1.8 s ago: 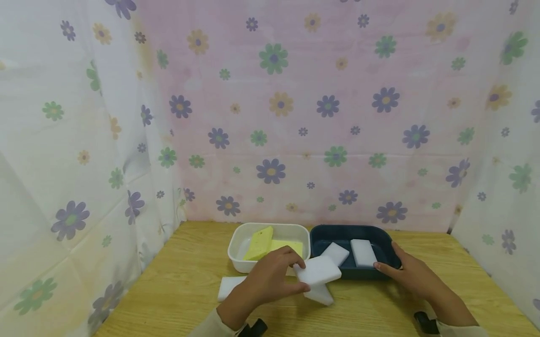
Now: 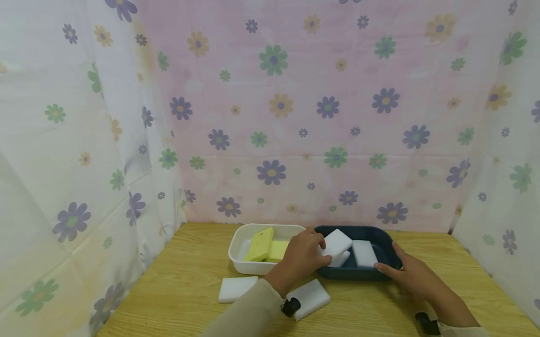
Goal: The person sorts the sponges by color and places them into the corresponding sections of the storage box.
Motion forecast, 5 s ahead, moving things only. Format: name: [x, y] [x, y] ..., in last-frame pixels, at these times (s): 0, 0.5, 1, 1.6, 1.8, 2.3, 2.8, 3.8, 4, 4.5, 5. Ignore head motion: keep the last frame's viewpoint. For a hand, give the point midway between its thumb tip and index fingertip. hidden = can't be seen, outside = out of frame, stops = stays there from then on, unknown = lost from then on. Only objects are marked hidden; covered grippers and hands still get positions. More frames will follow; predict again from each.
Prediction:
left hand: [322, 255] [326, 256] [328, 256] [329, 259] [329, 260] [328, 260] [325, 258] [306, 270] [305, 274] [303, 293] [302, 304]

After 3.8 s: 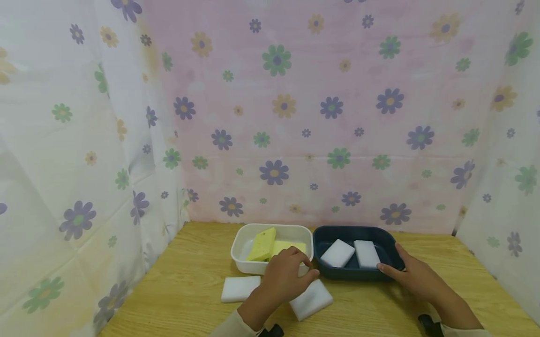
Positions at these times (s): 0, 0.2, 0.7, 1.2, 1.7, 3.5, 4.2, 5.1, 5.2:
white rectangular sponge: [311, 299] [311, 299] [311, 299] [312, 296] [312, 297] [320, 290] [331, 277] [336, 252] [338, 249]
left hand: [308, 270] [308, 274] [306, 293] [305, 304] [303, 305] [304, 296] [313, 283] [325, 253] [325, 251]

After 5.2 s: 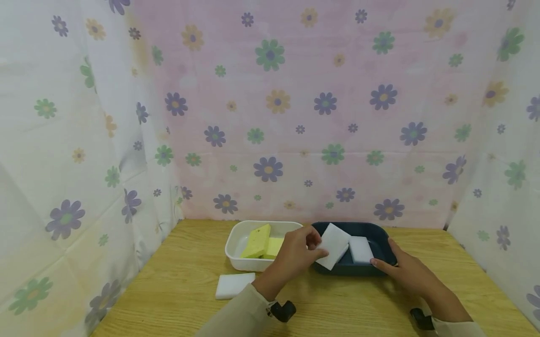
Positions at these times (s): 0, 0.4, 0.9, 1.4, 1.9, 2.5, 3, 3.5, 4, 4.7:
white rectangular sponge: [332, 245] [332, 237] [341, 238] [353, 240] [361, 244] [360, 249] [363, 248] [367, 248] stops
left hand: [319, 247] [321, 239] [330, 238] [341, 240] [348, 244] [349, 248] [351, 252] [351, 253] [354, 255] [343, 241]

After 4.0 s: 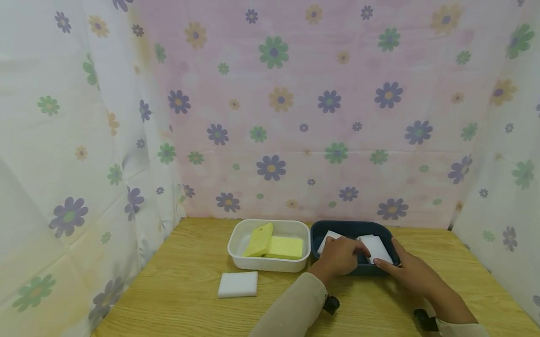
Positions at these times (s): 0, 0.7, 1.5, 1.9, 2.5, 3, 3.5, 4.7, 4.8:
left hand: [357, 254] [346, 240] [307, 249] [271, 255] [222, 257] [219, 277] [220, 282] [224, 287] [225, 286]

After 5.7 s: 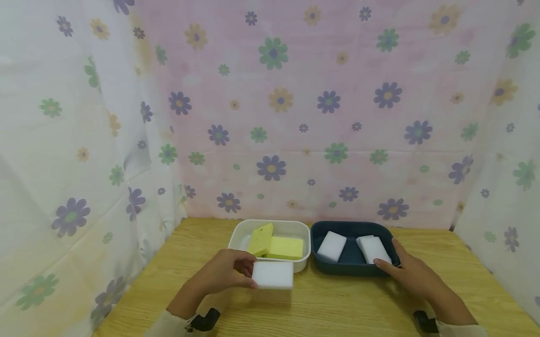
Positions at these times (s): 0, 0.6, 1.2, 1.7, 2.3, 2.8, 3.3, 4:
white rectangular sponge: [273, 274] [299, 259] [308, 237] [326, 235] [341, 240] [340, 241] [347, 243] hidden
left hand: [254, 275] [279, 264] [295, 246] [312, 238] [332, 246] [336, 247] [340, 247] unknown

